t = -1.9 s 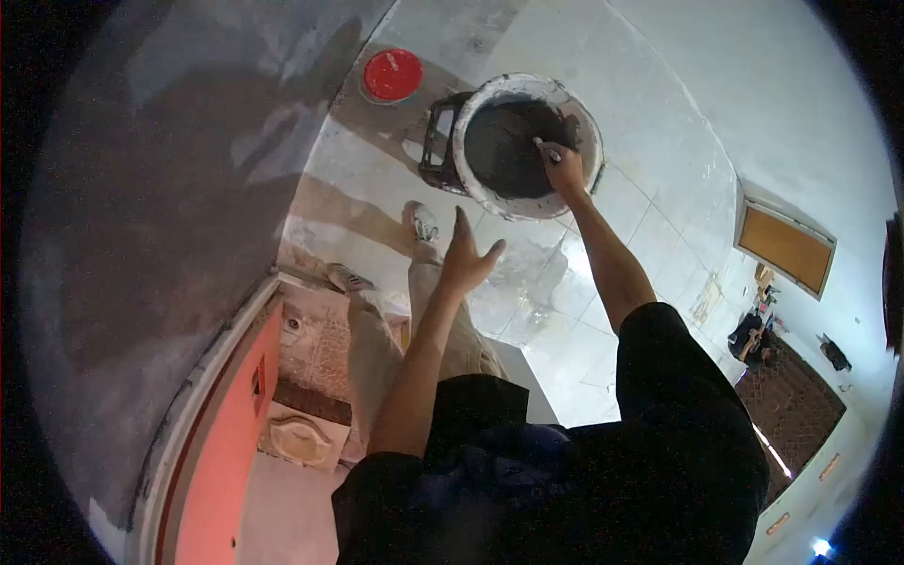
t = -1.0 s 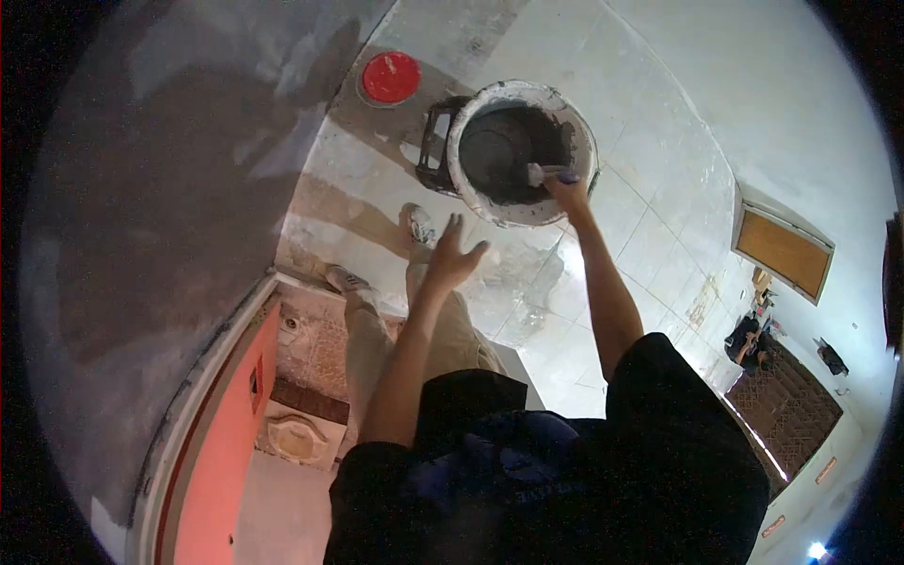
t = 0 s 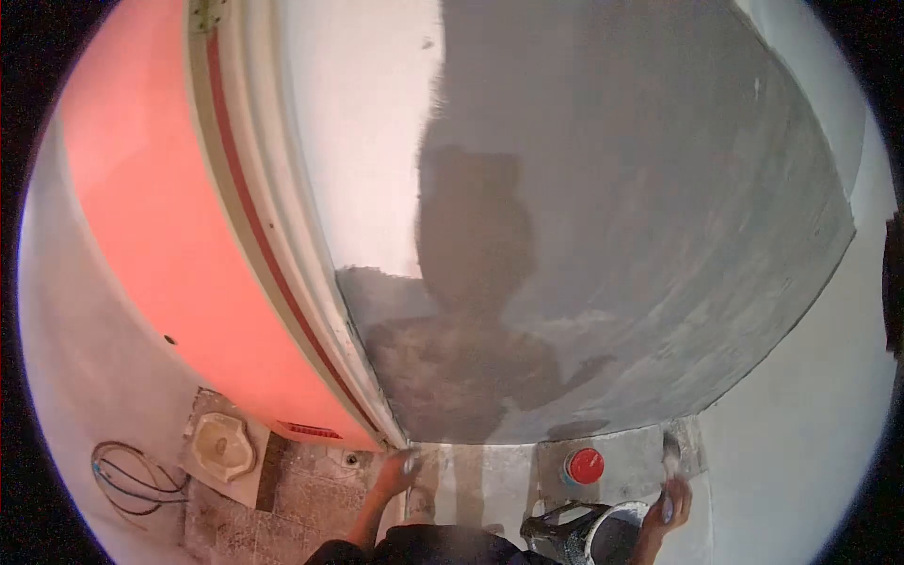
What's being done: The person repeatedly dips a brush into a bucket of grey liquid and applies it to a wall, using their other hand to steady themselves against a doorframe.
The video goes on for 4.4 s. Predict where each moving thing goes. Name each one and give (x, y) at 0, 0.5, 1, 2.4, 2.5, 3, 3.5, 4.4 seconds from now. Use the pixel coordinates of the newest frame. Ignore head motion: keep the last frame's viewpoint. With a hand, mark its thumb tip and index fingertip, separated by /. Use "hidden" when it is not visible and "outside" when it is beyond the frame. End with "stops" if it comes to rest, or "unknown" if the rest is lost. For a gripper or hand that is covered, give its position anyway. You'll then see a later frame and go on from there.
paintbrush with blue patterned handle: (671, 477) (458, 166) (423, 107) (419, 105) (423, 151) (424, 116) (432, 206) (448, 187)
left hand: (420, 468)/(414, 452) (274, 199)/(235, 159) unknown
right hand: (663, 489)/(671, 482) (466, 179)/(460, 166) (426, 106)/(420, 99) (435, 118)/(404, 100) (438, 167)/(409, 152) (435, 137)/(411, 116) (428, 230)/(429, 208) (448, 212)/(438, 191)

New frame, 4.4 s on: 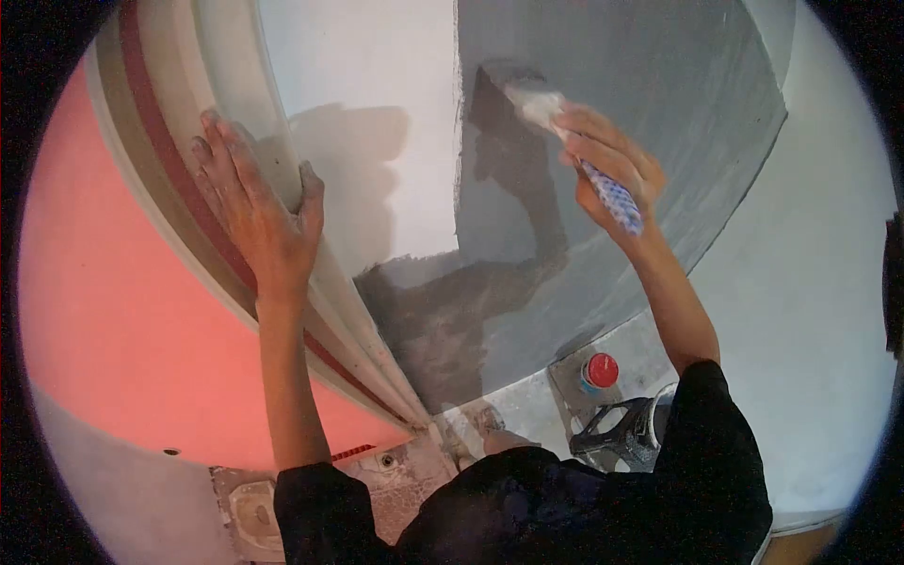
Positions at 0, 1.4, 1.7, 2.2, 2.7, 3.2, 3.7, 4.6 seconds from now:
paintbrush with blue patterned handle: (565, 137) outside (568, 186) (544, 205) (592, 77) (633, 66) (520, 303) (554, 341)
left hand: (301, 166)/(228, 116) (296, 169)/(222, 119) (295, 171)/(221, 119) (294, 169)/(225, 118) (298, 168)/(224, 117) (301, 161)/(232, 112) (305, 162)/(241, 114) (426, 303)/(371, 282)
right hand: (563, 166)/(559, 142) (576, 3)/outside (565, 198)/(560, 182) (548, 229)/(537, 222) (588, 100)/(579, 77) (623, 85)/(626, 61) (530, 322)/(515, 318) (559, 359)/(554, 348)

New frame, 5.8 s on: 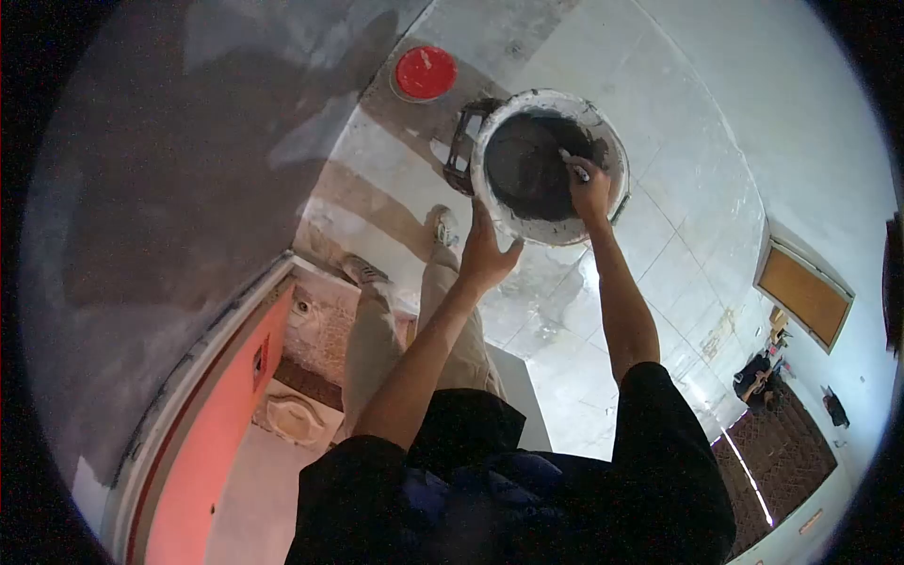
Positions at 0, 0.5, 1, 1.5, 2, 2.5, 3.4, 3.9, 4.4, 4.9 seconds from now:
paintbrush with blue patterned handle: (573, 164) (572, 169) (573, 173) (597, 188) (569, 201) (393, 415) hidden hidden hidden hidden
left hand: (520, 243)/(477, 197) (523, 246)/(476, 200) (519, 252)/(477, 200) (491, 259)/(458, 210) (348, 328)/(338, 311) unknown
right hand: (575, 174)/(568, 158) (569, 176)/(567, 167) (573, 183)/(573, 168) (596, 193)/(595, 185) (569, 214)/(573, 200) unknown

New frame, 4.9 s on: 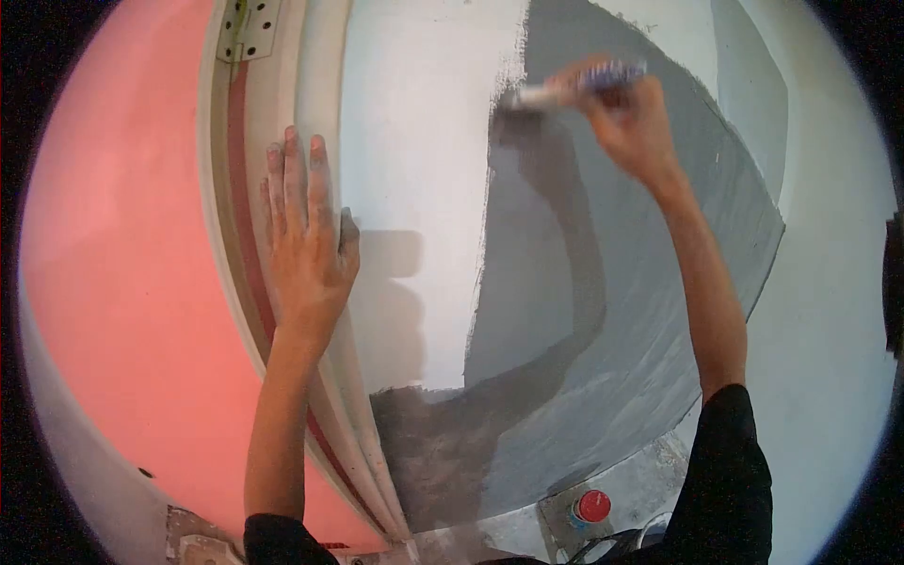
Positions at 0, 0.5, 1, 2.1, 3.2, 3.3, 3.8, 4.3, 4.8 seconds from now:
paintbrush with blue patterned handle: (565, 89) (560, 188) outside outside outside outside (549, 13) (572, 79) (588, 40)
right hand: (575, 93)/(565, 85) (572, 180)/(563, 166) outside outside outside outside (566, 23)/(544, 4) (588, 97)/(572, 75) (599, 62)/(584, 45)

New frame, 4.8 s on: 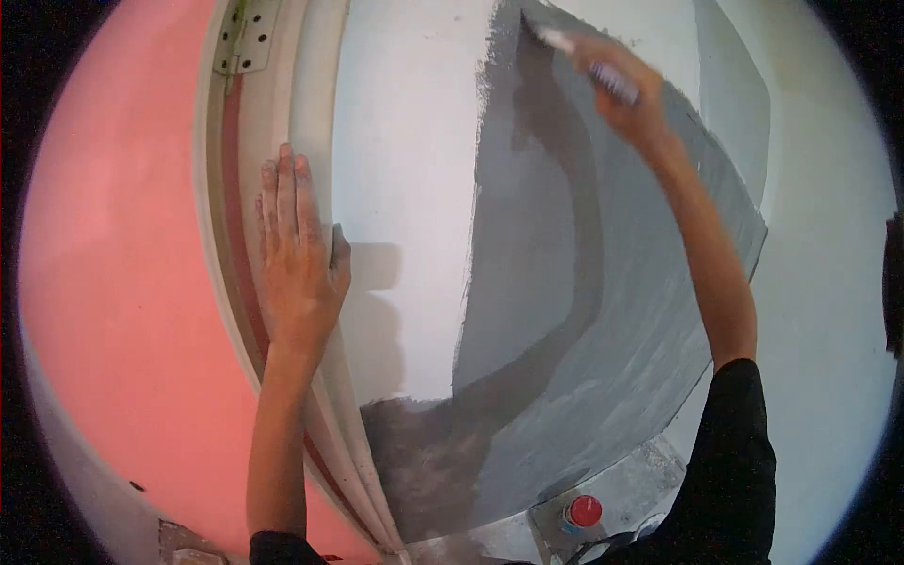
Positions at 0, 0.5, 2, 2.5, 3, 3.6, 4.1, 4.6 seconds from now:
paintbrush with blue patterned handle: (576, 56) (609, 86) (610, 505) (695, 550) (656, 548) (692, 544) (701, 461) (655, 102)
left hand: (322, 234)/(303, 155) (328, 232)/(303, 155) (552, 549)/(543, 540) outside (648, 564)/(629, 549) outside outside (369, 309)/(320, 233)
right hand: (586, 78)/(572, 62) (610, 111)/(601, 96) (623, 506)/(621, 500) (696, 549)/(695, 549) (655, 551)/(655, 544) (700, 546)/(698, 543) (707, 467)/(705, 471) (658, 126)/(659, 113)

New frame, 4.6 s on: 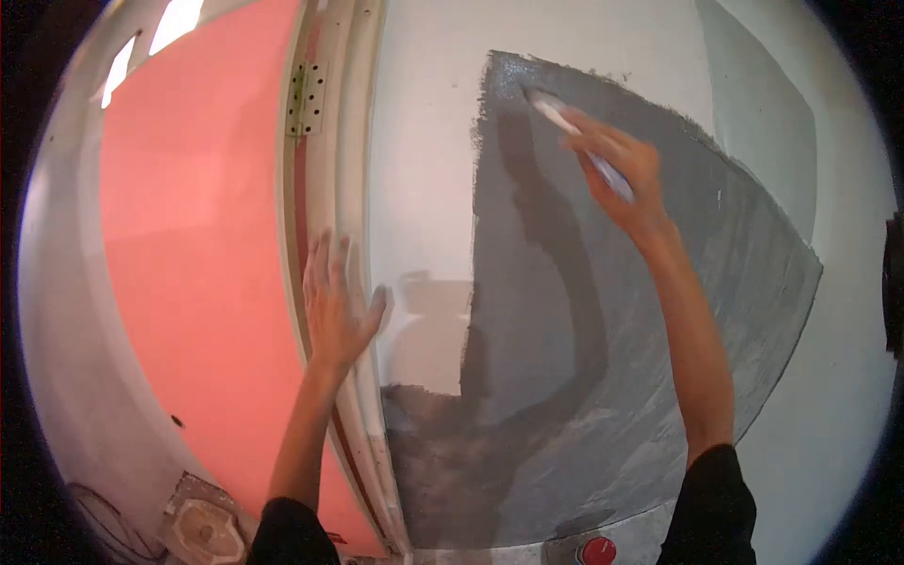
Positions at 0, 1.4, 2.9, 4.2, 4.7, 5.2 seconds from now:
paintbrush with blue patterned handle: (575, 136) (493, 169) (507, 168) (542, 228) (585, 519) outside
left hand: (376, 293)/(344, 240) (356, 258)/(339, 200) (362, 262)/(339, 199) (361, 255)/(344, 201) (473, 507)/(470, 493) outside
right hand: (586, 156)/(573, 145) (510, 173)/(474, 153) (527, 182)/(499, 169) (553, 250)/(532, 237) (584, 524)/(587, 515) outside

